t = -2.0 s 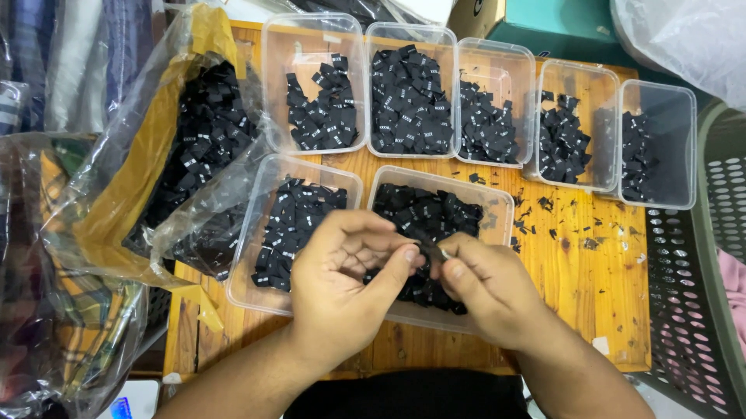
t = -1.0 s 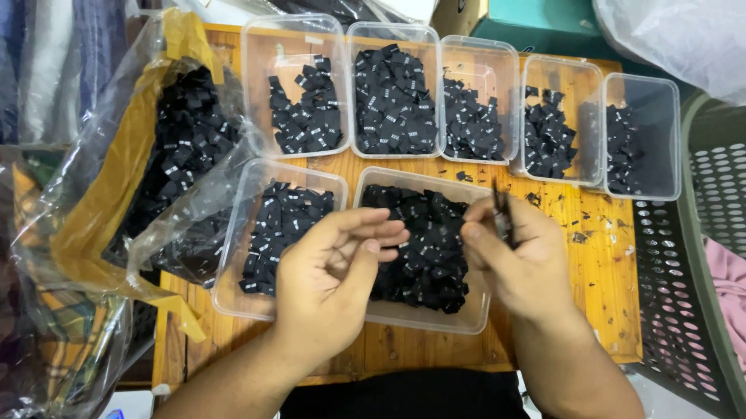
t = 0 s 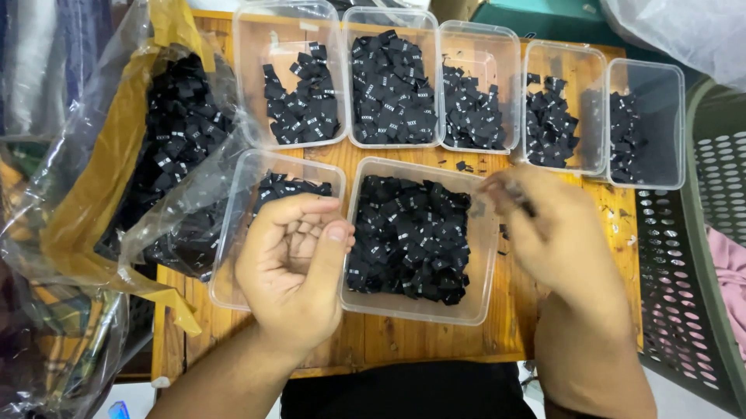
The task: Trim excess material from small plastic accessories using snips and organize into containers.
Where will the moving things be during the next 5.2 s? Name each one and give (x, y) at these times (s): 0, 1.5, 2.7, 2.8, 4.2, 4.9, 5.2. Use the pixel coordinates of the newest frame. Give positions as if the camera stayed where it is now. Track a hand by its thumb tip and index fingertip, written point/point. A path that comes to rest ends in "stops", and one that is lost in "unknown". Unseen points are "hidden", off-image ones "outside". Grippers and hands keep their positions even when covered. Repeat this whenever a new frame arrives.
black thread snips: (521, 199) (479, 223) (446, 226) (442, 227) (434, 245) stops
left hand: (337, 222)/(331, 205) (401, 248)/(405, 248) (394, 237)/(397, 229) (393, 238)/(399, 231) (395, 244)/(400, 249) (398, 247)/(400, 253) (400, 248)/(401, 251)
right hand: (502, 195)/(487, 186) (429, 241)/(423, 236) (455, 242)/(422, 238) (454, 241)/(425, 229) (433, 258)/(423, 246) (433, 259)/(421, 252) (431, 260)/(421, 255)

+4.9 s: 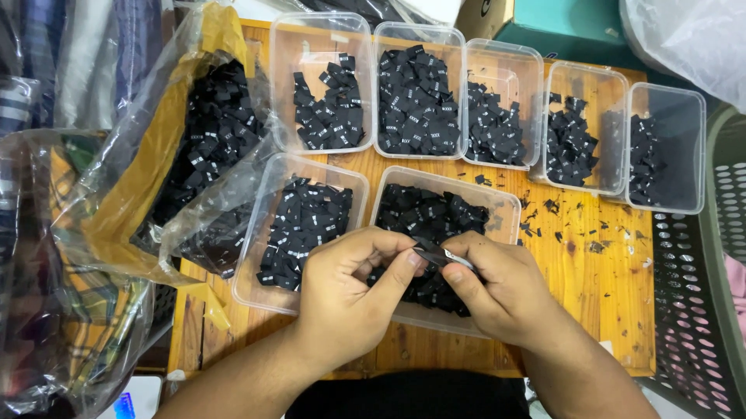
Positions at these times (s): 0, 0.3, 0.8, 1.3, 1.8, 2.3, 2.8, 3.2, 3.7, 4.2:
black thread snips: (450, 256) (449, 257) (449, 256) (449, 258) (451, 259) (449, 259) (449, 258) (471, 257) (470, 255) (478, 258)
small black size label: (420, 248) (419, 247) (419, 248) (418, 249) (420, 252) (420, 255) (423, 256) (427, 251) (425, 245) (433, 263)
left hand: (417, 253)/(418, 259) (419, 254)/(420, 257) (419, 254)/(417, 263) (417, 256)/(418, 262) (421, 259)/(420, 265) (422, 259)/(418, 268) (425, 261)/(421, 270) (424, 260)/(426, 243) (417, 254)/(416, 240) (433, 268)/(449, 252)
right hand: (449, 267)/(436, 260) (447, 268)/(435, 262) (447, 266)/(439, 264) (448, 269)/(440, 264) (451, 269)/(439, 266) (450, 271)/(437, 268) (450, 267)/(438, 269) (432, 280)/(436, 257) (433, 265)/(439, 268) (445, 275)/(450, 275)

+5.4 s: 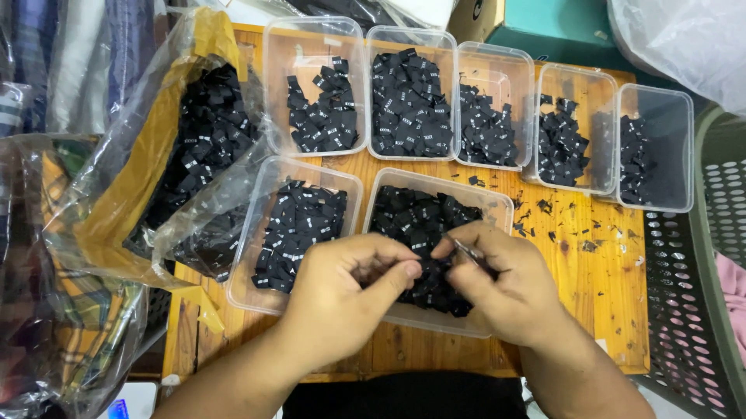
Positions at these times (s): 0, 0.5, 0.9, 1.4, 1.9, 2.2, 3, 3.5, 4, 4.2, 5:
black thread snips: (473, 256) (429, 256) (431, 256) (430, 256) (428, 254) (427, 253) (429, 258) (437, 249) (464, 238) (467, 234) (546, 154)
small black size label: (425, 264) (407, 244) (407, 246) (408, 247) (405, 245) (404, 245) (406, 252) (413, 247) (419, 249) (422, 252) hidden
left hand: (417, 267)/(419, 267) (400, 247)/(406, 250) (401, 252)/(405, 249) (401, 252)/(405, 249) (398, 250)/(403, 250) (399, 250)/(403, 250) (403, 258)/(405, 263) (406, 259)/(408, 253) (410, 261)/(409, 213) (416, 267)/(410, 212) (365, 244)/(371, 227)
right hand: (455, 265)/(439, 255) (439, 269)/(418, 275) (438, 270)/(427, 267) (435, 268)/(426, 268) (432, 269)/(423, 264) (432, 268)/(423, 266) (433, 270)/(427, 268) (443, 263)/(438, 270) (432, 254)/(431, 244) (431, 248)/(433, 253) (523, 155)/(519, 142)

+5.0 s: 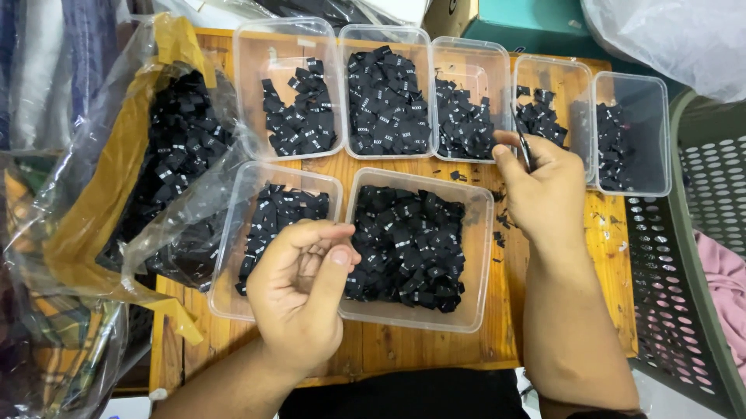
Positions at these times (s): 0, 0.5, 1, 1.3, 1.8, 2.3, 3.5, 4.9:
black thread snips: (523, 147) (483, 205) (447, 249) (447, 253) (463, 278) (468, 297) hidden (463, 221)
left hand: (342, 248)/(348, 230) (321, 242)/(325, 226) (321, 242)/(325, 229) (323, 242)/(323, 229) (377, 254)/(377, 236) (401, 268)/(394, 229) (329, 232)/(339, 222) (378, 242)/(388, 225)
right hand: (501, 148)/(497, 136) (463, 207)/(447, 200) (481, 232)/(434, 228) (489, 231)/(471, 250) (426, 238)/(429, 240) (418, 241)/(438, 257) (426, 269)/(424, 269) (441, 231)/(420, 224)

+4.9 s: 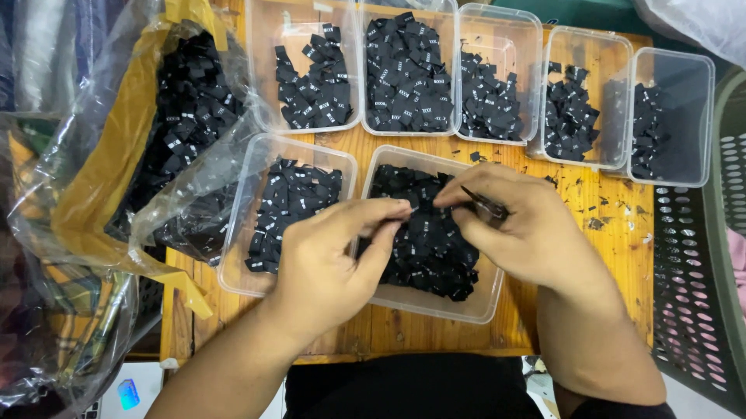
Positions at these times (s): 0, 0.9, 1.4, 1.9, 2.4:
black thread snips: (485, 205) (444, 223) (507, 185) (482, 213) (493, 230)
left hand: (393, 223)/(405, 205) (410, 233)/(393, 223) (426, 274)/(428, 252) (407, 242)/(406, 245) (406, 248)/(405, 259)
right hand: (460, 214)/(438, 206) (437, 236)/(417, 193) (453, 227)/(446, 172) (426, 256)/(424, 205) (443, 250)/(434, 247)

